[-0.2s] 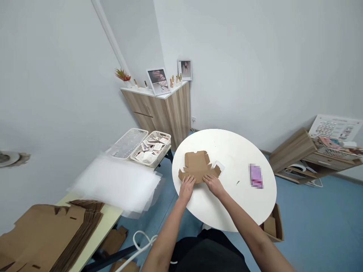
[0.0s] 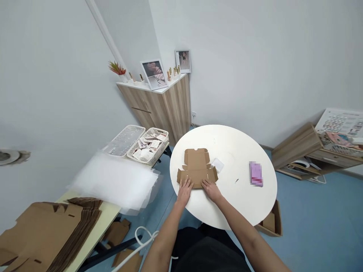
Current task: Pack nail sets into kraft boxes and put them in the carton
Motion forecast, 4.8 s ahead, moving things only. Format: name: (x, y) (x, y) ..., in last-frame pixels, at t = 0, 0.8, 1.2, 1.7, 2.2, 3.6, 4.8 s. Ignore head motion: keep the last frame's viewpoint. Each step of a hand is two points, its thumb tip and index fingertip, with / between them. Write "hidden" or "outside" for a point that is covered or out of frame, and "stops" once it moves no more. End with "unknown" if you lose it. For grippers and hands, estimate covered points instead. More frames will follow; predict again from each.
left hand: (189, 188)/(194, 183) (195, 189)/(197, 191) (194, 188)/(196, 191) (192, 186)/(194, 185) (194, 185)/(201, 168) (193, 189)/(198, 172) (191, 192)/(199, 173)
right hand: (206, 187)/(200, 183) (202, 190)/(201, 191) (209, 174)/(207, 171) (211, 177)/(208, 176) (211, 178)/(208, 178) (209, 183)/(208, 185) (205, 179)/(208, 179)

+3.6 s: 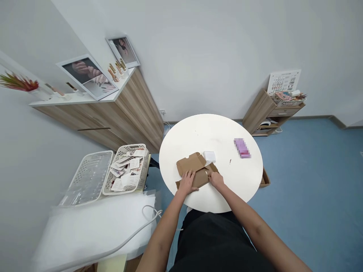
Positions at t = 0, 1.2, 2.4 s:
left hand: (198, 190)/(196, 171) (197, 193)/(197, 172) (191, 184)/(191, 187)
right hand: (210, 176)/(210, 178) (205, 175)/(207, 173) (204, 185)/(198, 169)

